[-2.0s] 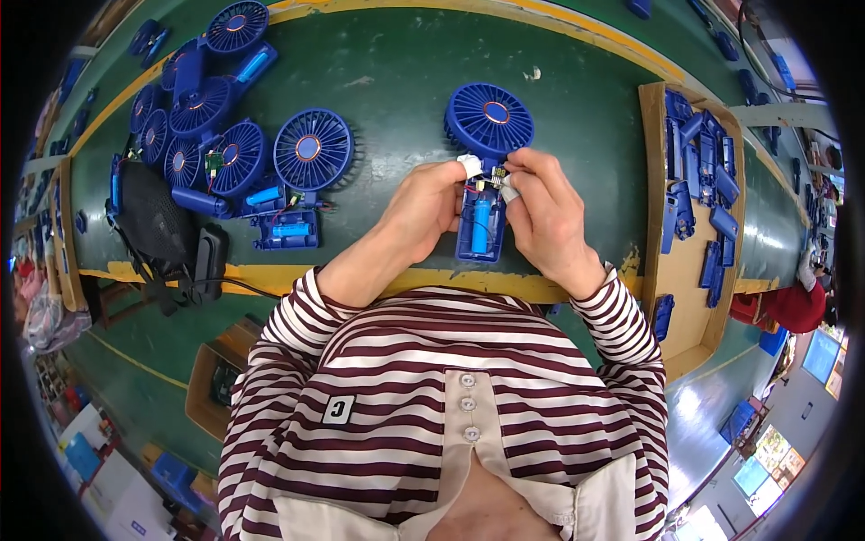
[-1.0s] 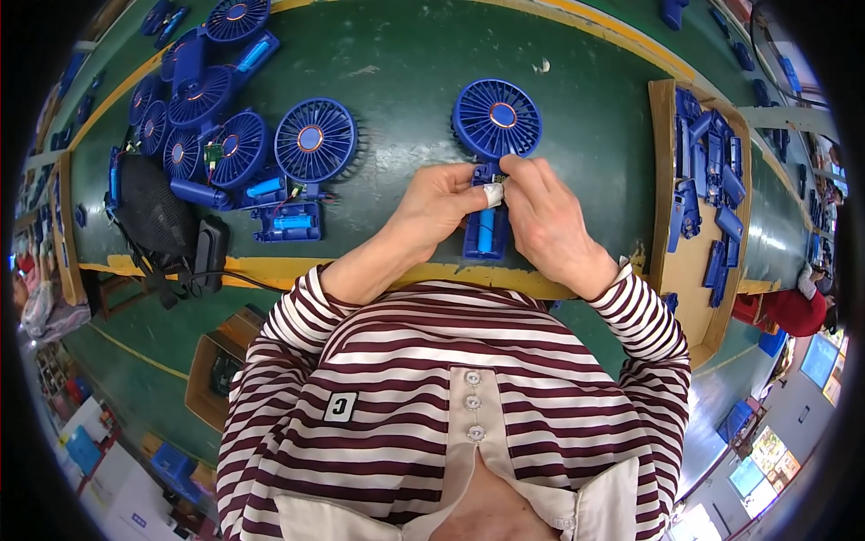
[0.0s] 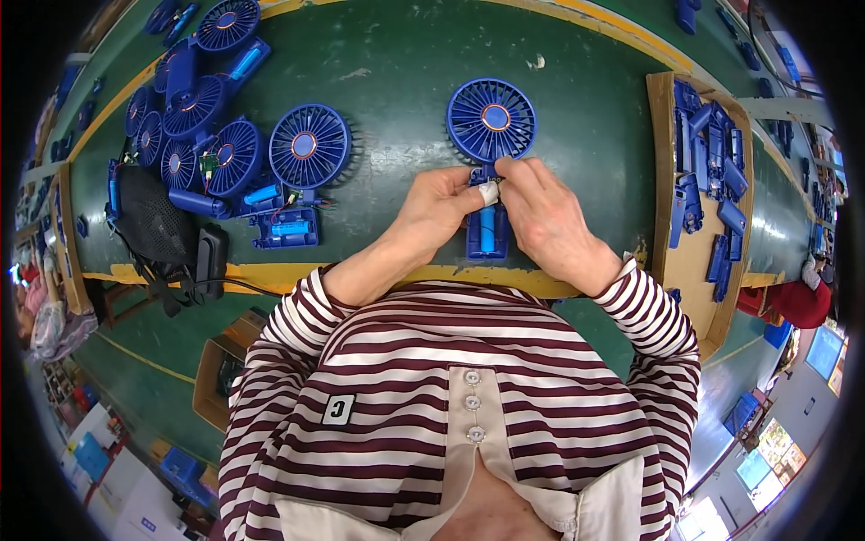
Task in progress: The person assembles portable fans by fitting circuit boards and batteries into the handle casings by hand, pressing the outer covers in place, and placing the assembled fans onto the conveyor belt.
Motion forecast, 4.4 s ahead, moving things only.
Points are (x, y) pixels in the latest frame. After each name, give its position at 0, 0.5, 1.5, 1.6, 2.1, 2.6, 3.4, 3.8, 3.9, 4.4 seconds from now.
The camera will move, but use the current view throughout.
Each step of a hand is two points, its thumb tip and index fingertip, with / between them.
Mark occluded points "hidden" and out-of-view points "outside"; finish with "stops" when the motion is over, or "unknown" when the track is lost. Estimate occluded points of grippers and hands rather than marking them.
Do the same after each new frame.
blue portable fan: (489, 161) (492, 164) (491, 163) (491, 163) (490, 165) (491, 165) (476, 141) (480, 143) stops
left hand: (496, 188)/(501, 187) (493, 213)/(504, 188) (495, 212)/(503, 190) (496, 205)/(502, 191) (492, 195)/(497, 198) (489, 175)/(496, 185) (478, 163)/(490, 149) (484, 167)/(498, 155) stops
right hand: (512, 211)/(508, 188) (514, 211)/(510, 185) (517, 209)/(506, 185) (515, 211)/(507, 188) (515, 216)/(509, 191) (517, 205)/(511, 189) (485, 185)/(523, 139) (500, 190)/(521, 142) (501, 189)/(519, 141) (501, 216)/(533, 159)

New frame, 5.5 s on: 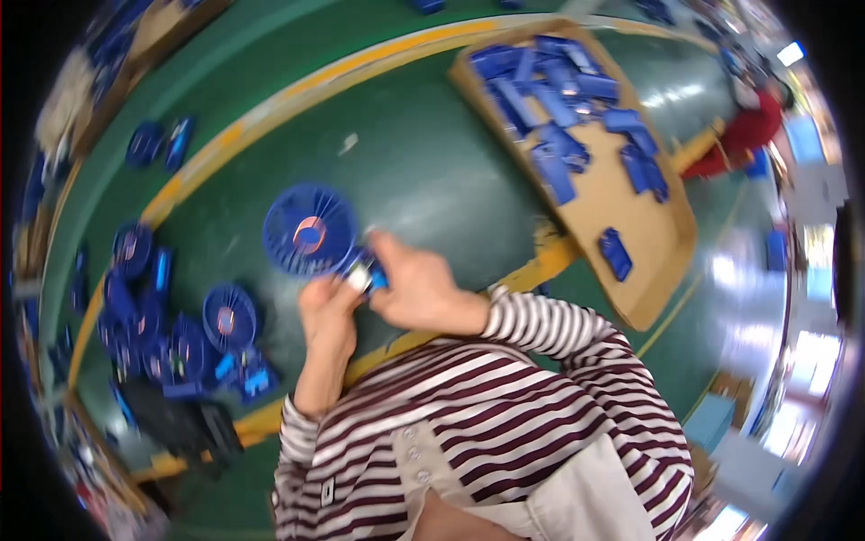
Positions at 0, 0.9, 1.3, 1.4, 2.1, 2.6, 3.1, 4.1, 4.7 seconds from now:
blue portable fan: (341, 257) (350, 244) (369, 239) (368, 237) (353, 250) (352, 248) (349, 244) (345, 244) (336, 241)
blue plastic handle cover: hidden hidden (586, 171) (573, 169) (422, 237) (431, 239) (402, 268) (374, 280) (373, 273)
left hand: (359, 276)/(356, 260) (359, 261)/(371, 249) (379, 257)/(387, 244) (378, 253)/(385, 242) (369, 262)/(376, 256) (364, 264)/(372, 249) (343, 249)/(367, 245) (338, 247)/(365, 243) (348, 249)/(363, 246)
right hand: (378, 286)/(378, 236) (551, 136)/(548, 124) (609, 127)/(592, 105) (589, 136)/(575, 106) (444, 250)/(432, 215) (452, 255)/(438, 214) (416, 287)/(406, 238) (386, 296)/(379, 258) (387, 288)/(396, 249)

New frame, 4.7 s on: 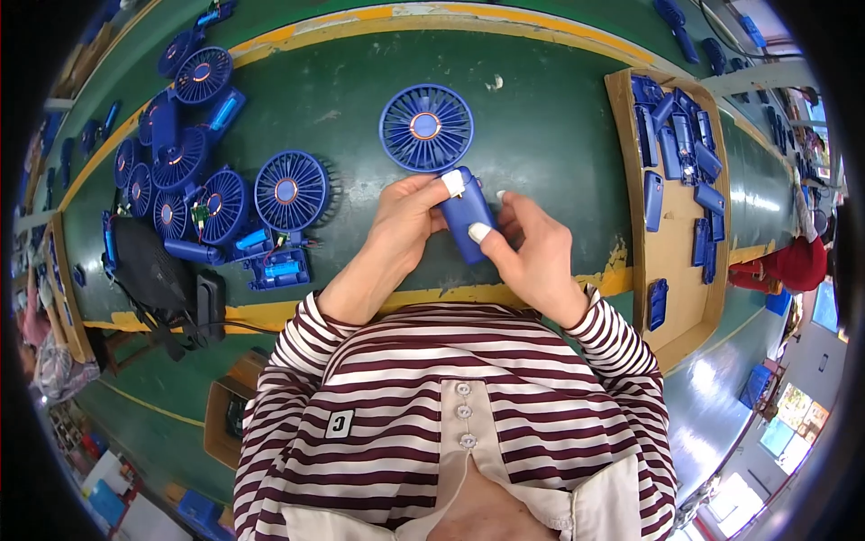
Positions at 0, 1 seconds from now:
left hand: (454, 180)/(465, 184) (468, 188)/(477, 167)
right hand: (479, 235)/(501, 203) (459, 227)/(465, 209)

